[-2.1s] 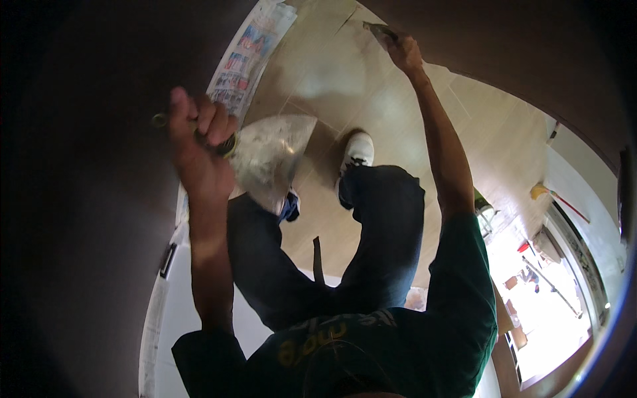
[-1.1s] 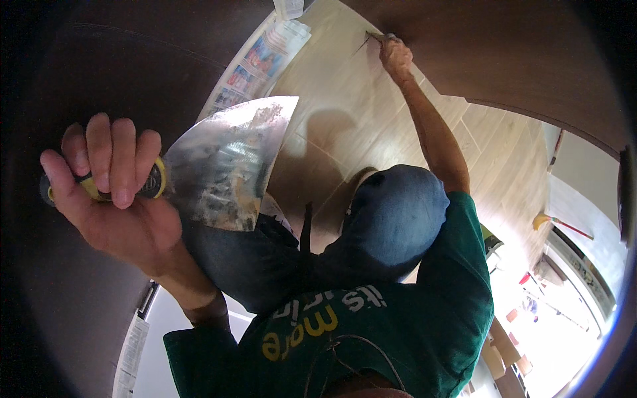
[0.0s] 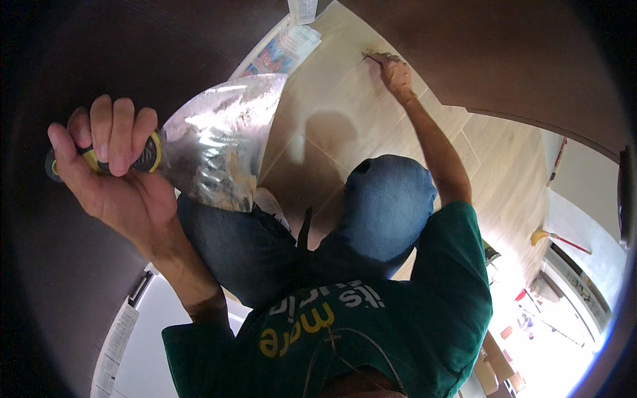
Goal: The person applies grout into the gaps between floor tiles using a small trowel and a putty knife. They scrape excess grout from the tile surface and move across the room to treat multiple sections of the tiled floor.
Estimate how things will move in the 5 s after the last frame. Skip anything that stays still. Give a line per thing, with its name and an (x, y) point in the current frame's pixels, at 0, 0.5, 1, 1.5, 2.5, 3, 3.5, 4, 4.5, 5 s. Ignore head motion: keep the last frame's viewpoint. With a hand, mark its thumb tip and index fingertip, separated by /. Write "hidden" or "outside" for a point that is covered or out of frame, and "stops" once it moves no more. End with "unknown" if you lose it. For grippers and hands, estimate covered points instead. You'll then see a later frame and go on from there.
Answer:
wide putty knife with black and yellow handle: (177, 149) (172, 141) (204, 107) (179, 161) (174, 142) (174, 148) (166, 157) (159, 152) (167, 150) (161, 157)
small flat dark metal trowel: (374, 57) (369, 69) (345, 75) (361, 75) (383, 47) (380, 52) (383, 41) (372, 55) (380, 50) (366, 65)
left hand: (55, 131)/(83, 149) (57, 138)/(83, 150) (59, 152)/(88, 137) (46, 211)/(75, 191) (46, 197)/(78, 169) (43, 187)/(80, 174) (43, 198)/(77, 187) (44, 196)/(74, 190) (44, 196)/(77, 188) (46, 197)/(73, 199)
right hand: (385, 59)/(381, 51) (374, 71)/(368, 62) (345, 106)/(338, 98) (395, 91)/(355, 80) (385, 58)/(381, 48) (389, 59)/(377, 50) (389, 50)/(385, 44) (381, 65)/(372, 53) (385, 60)/(379, 52) (375, 71)/(361, 60)

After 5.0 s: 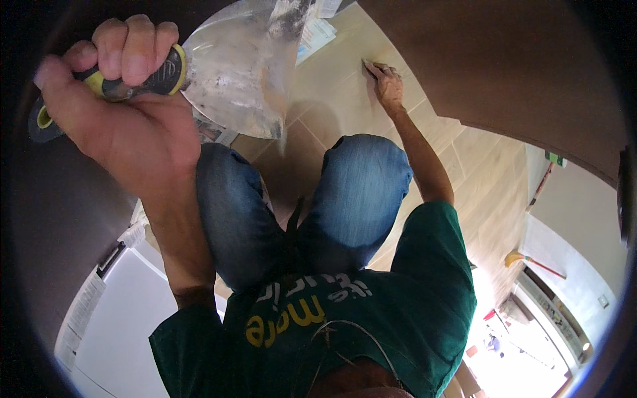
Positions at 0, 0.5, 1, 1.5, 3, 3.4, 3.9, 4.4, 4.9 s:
wide putty knife with black and yellow handle: (199, 70) (196, 61) (212, 57) (178, 83) (169, 81) (169, 78) (167, 79) (175, 78) (218, 62)
small flat dark metal trowel: (371, 68) (365, 72) (326, 59) (358, 56) (370, 79) (386, 52) (371, 68) (387, 50) (384, 99)
right hand: (379, 74)/(368, 62) (374, 74)/(367, 66) (321, 95)/(308, 95) (368, 67)/(341, 49) (377, 90)/(367, 76) (395, 61)/(393, 56) (380, 78)/(369, 66) (387, 59)/(385, 49) (376, 105)/(369, 80)

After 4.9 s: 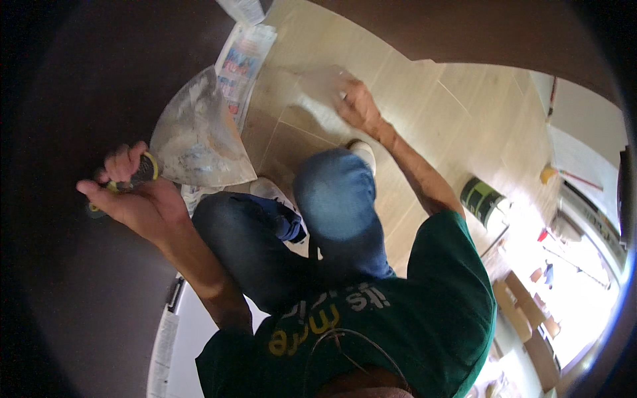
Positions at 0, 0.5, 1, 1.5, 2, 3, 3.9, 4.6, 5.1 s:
wide putty knife with black and yellow handle: (174, 157) outside outside outside (522, 382) (545, 340) (567, 306) (580, 265) (571, 254)
small flat dark metal trowel: (330, 88) (404, 316) (431, 337) hidden hidden (499, 303) (502, 301) (527, 276) (507, 267)
right hand: (327, 94)/(308, 78) (390, 334)/(389, 359) (430, 340)/(431, 330) unknown

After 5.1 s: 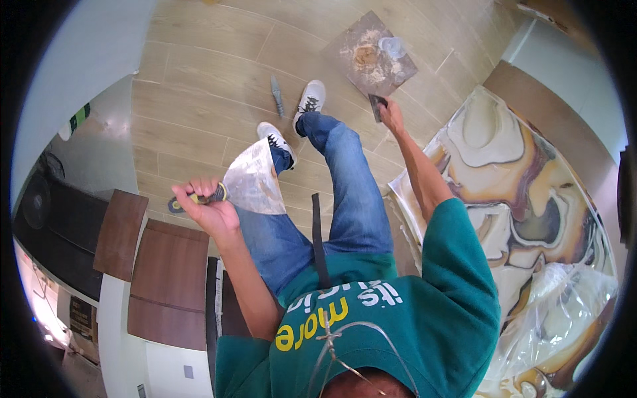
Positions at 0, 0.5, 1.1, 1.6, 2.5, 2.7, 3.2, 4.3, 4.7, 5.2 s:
wide putty knife with black and yellow handle: (235, 189) (278, 65) (289, 45) (275, 46) (329, 51) (334, 51) (334, 51) (337, 50) (328, 54) (328, 53)
small flat dark metal trowel: (377, 106) (381, 61) (374, 59) (375, 68) (375, 68) (372, 70) (368, 69) (370, 70) (375, 55) (372, 59)
left hand: (173, 190)/(192, 194) (247, 41)/(253, 51) (272, 17)/(273, 26) (254, 22)/(256, 28) (323, 26)/(321, 33) (329, 27)/(327, 34) (329, 30)/(327, 37) (313, 28)/(320, 36) (309, 31)/(315, 41) (311, 31)/(315, 41)
right hand: (381, 106)/(379, 99) (381, 65)/(378, 57) (380, 67)/(374, 58) (378, 73)/(374, 66) (379, 73)/(379, 67) (375, 70)/(376, 64) (372, 68)/(372, 61) (372, 80)/(368, 70) (379, 63)/(374, 54) (380, 67)/(372, 58)

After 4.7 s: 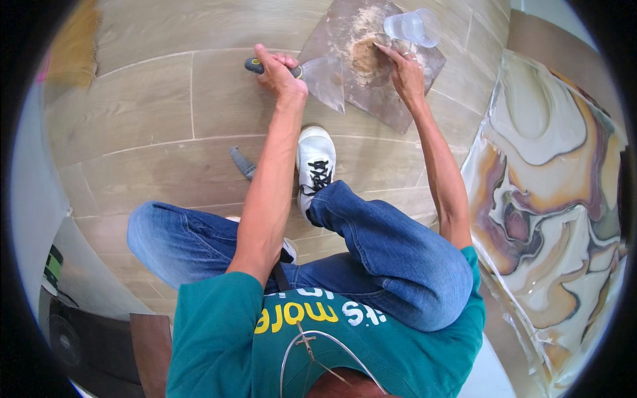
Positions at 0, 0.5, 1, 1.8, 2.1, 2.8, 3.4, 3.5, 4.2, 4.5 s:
wide putty knife with black and yellow handle: (307, 75) (306, 74) (306, 73) (329, 58) (312, 55) (255, 67) (34, 147) hidden (89, 326) (88, 300)
small flat dark metal trowel: (383, 49) (381, 56) (390, 66) (397, 69) (403, 63) (373, 46) (250, 5) (219, 16) (133, 119) (77, 291)
left hand: (256, 47)/(273, 60) (258, 45)/(274, 59) (258, 45)/(276, 59) (252, 35)/(276, 46) (234, 36)/(259, 46) (152, 62)/(181, 67) unknown
right hand: (394, 60)/(381, 47) (398, 67)/(381, 55) (402, 74)/(387, 65) (398, 86)/(389, 75) (407, 81)/(407, 63) (387, 29)/(366, 13) outside outside (131, 119)/(113, 115) (76, 275)/(79, 295)

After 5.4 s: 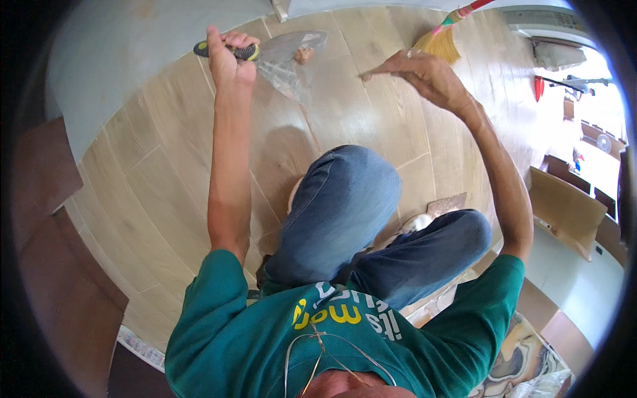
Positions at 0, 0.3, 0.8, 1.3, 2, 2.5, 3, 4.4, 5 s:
wide putty knife with black and yellow handle: (268, 55) (273, 29) (218, 68) (227, 75) (210, 101) (206, 109) (206, 107) (217, 93) (219, 88)
small flat dark metal trowel: (378, 71) (362, 2) (315, 25) (340, 36) (337, 16) (342, 22) (334, 18) (317, 32) (354, 25)
left hand: (210, 29)/(222, 39) (197, 31)/(217, 29) (135, 90)/(161, 83) (146, 88)/(168, 87) (133, 109)/(155, 110) (128, 120)/(148, 120) (127, 120)/(148, 119) (139, 123)/(161, 115) (134, 115)/(157, 108)
right hand: (399, 73)/(383, 69) (386, 23)/(369, 6) (350, 34)/(324, 32) (364, 28)/(346, 28) (349, 17)/(337, 15) (352, 20)/(344, 18) (350, 17)/(337, 16) (338, 47)/(325, 34) (354, 20)/(354, 14)

